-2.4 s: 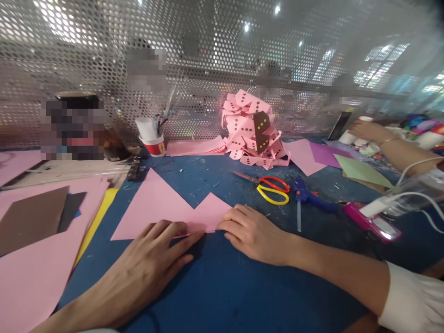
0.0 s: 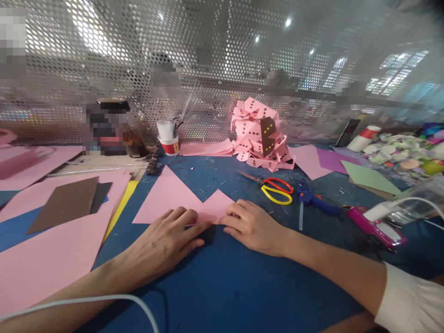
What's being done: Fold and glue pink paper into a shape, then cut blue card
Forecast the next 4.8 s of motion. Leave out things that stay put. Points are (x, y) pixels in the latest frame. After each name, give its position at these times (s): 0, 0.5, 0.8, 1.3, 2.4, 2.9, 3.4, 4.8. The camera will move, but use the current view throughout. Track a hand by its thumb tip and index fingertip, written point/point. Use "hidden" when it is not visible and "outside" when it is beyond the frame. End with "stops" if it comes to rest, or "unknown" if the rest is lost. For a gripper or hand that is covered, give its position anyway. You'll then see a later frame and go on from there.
folded pink paper triangle: (217, 208) (217, 209) (216, 209) (217, 209) (217, 209) (217, 202) (208, 205) (226, 231)
left hand: (201, 239)/(210, 225) (195, 237)/(201, 231) (191, 235)/(192, 235) (181, 229)/(168, 238) (180, 230)/(180, 225) (183, 236)/(192, 229) (219, 229)/(219, 238) (211, 218)/(211, 222)
right hand: (226, 230)/(221, 224) (229, 227)/(229, 226) (233, 226)/(235, 227) (240, 219)/(244, 224) (237, 216)/(239, 211) (240, 209)/(244, 214) (229, 226)/(234, 230) (244, 197)/(249, 214)

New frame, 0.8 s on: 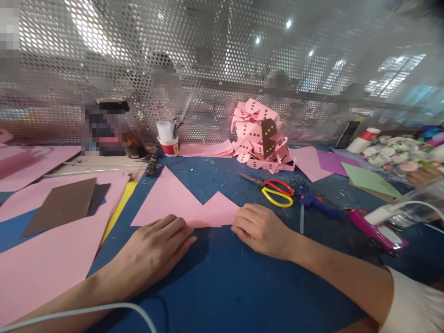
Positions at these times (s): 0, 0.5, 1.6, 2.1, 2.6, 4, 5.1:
folded pink paper triangle: (217, 212) (217, 211) (217, 211) (218, 205) (209, 208) (227, 234) (220, 243)
flat pink paper triangle: (167, 200) (167, 200) (167, 200) (167, 200) (167, 200) (167, 200) (179, 201)
left hand: (192, 238)/(192, 238) (181, 232)/(168, 241) (180, 232)/(180, 228) (183, 239)/(193, 232) (220, 233)/(220, 241) (212, 221)/(211, 225) (189, 212)/(192, 192)
right hand: (234, 229)/(235, 230) (241, 222)/(245, 227) (238, 219)/(240, 214) (241, 211)/(245, 217) (230, 229)/(236, 234) (246, 199)/(250, 217) (243, 221)/(239, 223)

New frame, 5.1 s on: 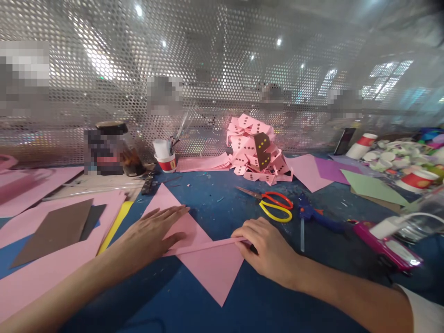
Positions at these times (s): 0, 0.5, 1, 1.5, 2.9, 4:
folded pink paper triangle: (216, 266) (215, 270) (215, 270) (215, 264) (216, 256) (219, 248)
flat pink paper triangle: (173, 220) (176, 208) (174, 208) (174, 203) (170, 207) (170, 207)
left hand: (184, 231)/(188, 209) (184, 217)/(188, 200) (180, 225)/(188, 208) (184, 213)/(191, 201) (192, 236)/(202, 241) (206, 250)/(212, 253)
right hand: (240, 241)/(236, 243) (239, 243)/(236, 247) (239, 243)/(236, 247) (240, 239)/(235, 242) (229, 274)/(226, 254) (227, 248)/(228, 252)

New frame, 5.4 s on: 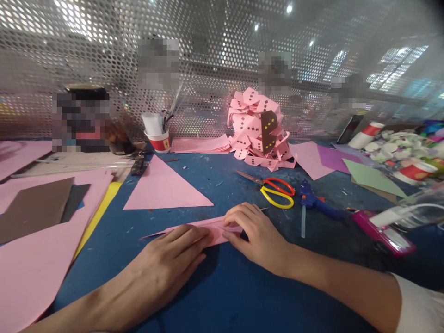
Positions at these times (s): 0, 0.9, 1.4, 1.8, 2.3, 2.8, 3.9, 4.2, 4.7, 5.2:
left hand: (200, 255)/(214, 243) (202, 257)/(218, 241) (203, 258)/(221, 241) (203, 260)/(220, 244) (202, 258)/(219, 247) (203, 258)/(218, 250) (204, 260)/(220, 251) (207, 259)/(222, 247) (203, 260)/(218, 249) (199, 260)/(214, 252)
right hand: (224, 232)/(226, 230) (223, 238)/(222, 239) (223, 239)/(222, 239) (223, 240)/(223, 239) (223, 239)/(225, 238) (226, 240)/(222, 234) (239, 236)/(222, 234) (229, 239)/(222, 234) stops

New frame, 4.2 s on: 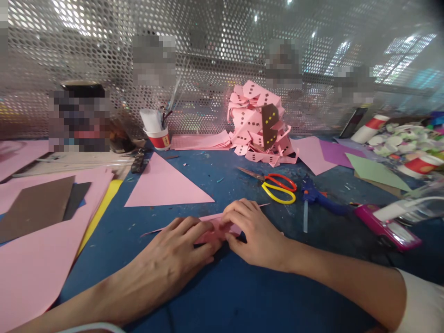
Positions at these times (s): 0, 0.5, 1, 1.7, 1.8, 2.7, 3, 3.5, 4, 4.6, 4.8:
left hand: (208, 254)/(223, 242) (205, 255)/(220, 244) (201, 255)/(215, 247) (206, 261)/(218, 246) (205, 262)/(215, 247) (204, 262)/(209, 250) (203, 260)/(210, 248) (203, 259)/(214, 248) (197, 259)/(209, 254) (200, 263)/(220, 239) (200, 262)/(220, 239)
right hand: (231, 234)/(224, 230) (232, 233)/(222, 230) (230, 233)/(222, 229) (226, 236)/(223, 229) (226, 236)/(223, 229) (232, 236)/(222, 229) (232, 236)/(222, 229) (234, 235)/(222, 229) (241, 235)/(223, 230) (234, 232)/(217, 229) (233, 232)/(220, 230)

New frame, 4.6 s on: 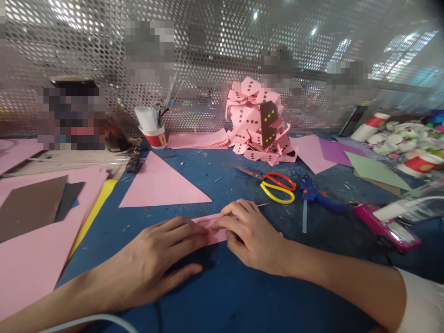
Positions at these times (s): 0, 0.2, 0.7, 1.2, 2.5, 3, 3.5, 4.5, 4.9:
folded pink paper triangle: (214, 229) (214, 229) (215, 229) (218, 229) (212, 234) (194, 204) (173, 191) (173, 200) (176, 205)
red and yellow scissors: (269, 182) (269, 182) (269, 182) (266, 183) (256, 193) (262, 188) (257, 210) (250, 228) (249, 229)
left hand: (196, 266)/(217, 240) (197, 264)/(218, 240) (196, 251)/(211, 246) (195, 247)/(209, 248) (188, 227)/(203, 225) (176, 206)/(184, 199) (164, 188)/(163, 194) (167, 197)/(170, 203) (170, 202)/(169, 209)
right hand: (231, 232)/(215, 230) (231, 233)/(217, 231) (236, 220)/(228, 222) (283, 190)/(280, 185) (257, 204)/(264, 200) (261, 213)/(255, 198) (251, 230)/(249, 228) (245, 246)/(249, 249) (248, 245)/(254, 248)

